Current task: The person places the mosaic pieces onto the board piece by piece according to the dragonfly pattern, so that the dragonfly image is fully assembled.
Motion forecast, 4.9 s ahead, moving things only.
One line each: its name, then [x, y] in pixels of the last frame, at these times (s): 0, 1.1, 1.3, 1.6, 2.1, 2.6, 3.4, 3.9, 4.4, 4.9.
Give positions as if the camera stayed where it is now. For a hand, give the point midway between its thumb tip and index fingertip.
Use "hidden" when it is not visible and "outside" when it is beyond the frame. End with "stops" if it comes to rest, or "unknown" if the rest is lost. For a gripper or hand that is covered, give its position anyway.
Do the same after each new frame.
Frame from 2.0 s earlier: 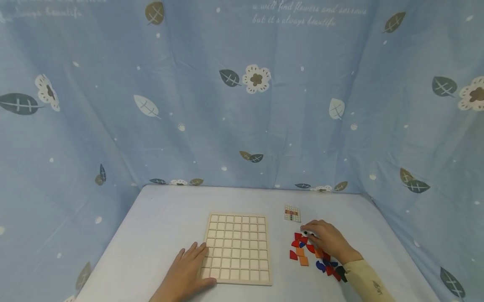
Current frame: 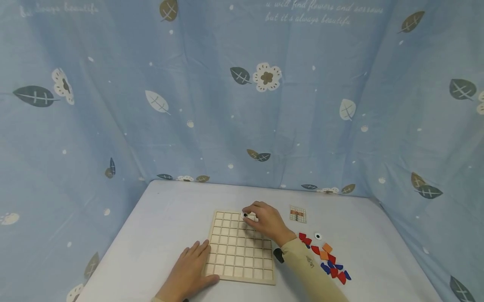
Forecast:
white eye tile with black pupil: [246, 215] [236, 223] stops
right hand: [241, 218] [232, 227] [231, 227] [231, 227] [234, 223] [258, 218] [317, 234] [321, 241] stops

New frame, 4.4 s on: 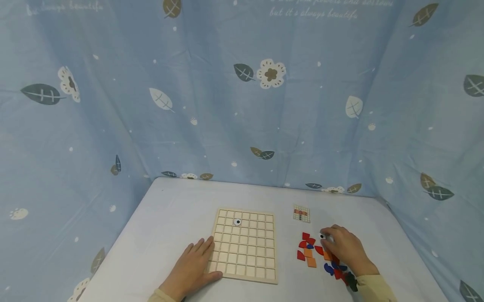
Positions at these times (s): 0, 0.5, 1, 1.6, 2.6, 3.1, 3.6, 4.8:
white eye tile with black pupil: [322, 236] [322, 237] [315, 226] [297, 223] [251, 218] [245, 223] stops
right hand: [321, 243] [322, 243] [315, 231] [298, 227] [248, 221] [243, 225] [242, 225] [251, 218]

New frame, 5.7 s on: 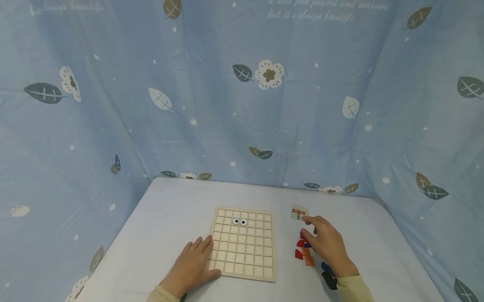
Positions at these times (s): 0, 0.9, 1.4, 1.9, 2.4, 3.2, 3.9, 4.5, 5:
red quarter-circle tile: hidden [310, 238] [309, 237] [309, 237] [309, 232] [284, 222] [257, 222] [238, 224] [236, 228]
right hand: [302, 228] [310, 245] [310, 243] [310, 244] [310, 238] [284, 228] [256, 227] [235, 228] [233, 232]

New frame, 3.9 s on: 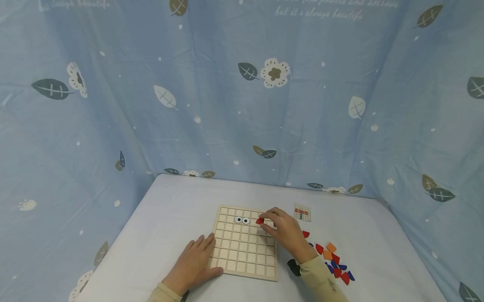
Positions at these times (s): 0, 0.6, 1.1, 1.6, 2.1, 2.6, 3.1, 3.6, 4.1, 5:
red quarter-circle tile: [260, 221] [241, 223] [238, 226] stops
right hand: [259, 226] [238, 226] [235, 230] [234, 232] [233, 231] [234, 231] [234, 231] [234, 231] [234, 229] [266, 226]

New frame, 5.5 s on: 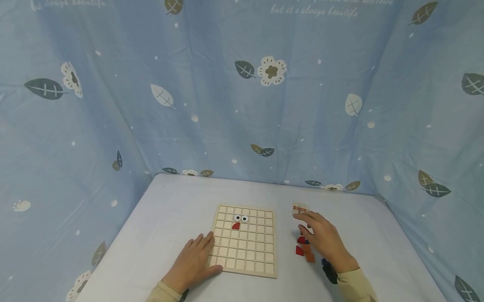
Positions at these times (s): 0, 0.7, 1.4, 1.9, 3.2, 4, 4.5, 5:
red quarter-circle tile: [318, 245] [318, 245] [318, 245] [318, 241] [317, 239] [316, 237] [304, 223] [292, 217]
right hand: [296, 225] [317, 250] [316, 251] [315, 248] [314, 245] [314, 243] [303, 228] [291, 221]

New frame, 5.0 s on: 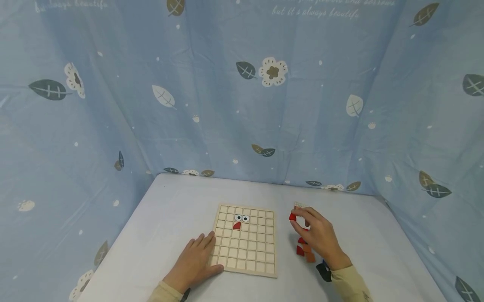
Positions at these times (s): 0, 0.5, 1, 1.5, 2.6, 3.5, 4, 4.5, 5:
red quarter-circle tile: [293, 217] [273, 215] [255, 213] [249, 213] [245, 225] stops
right hand: [291, 221] [271, 218] [252, 217] [246, 217] [240, 228] [240, 227] [240, 229] [245, 223] [275, 218]

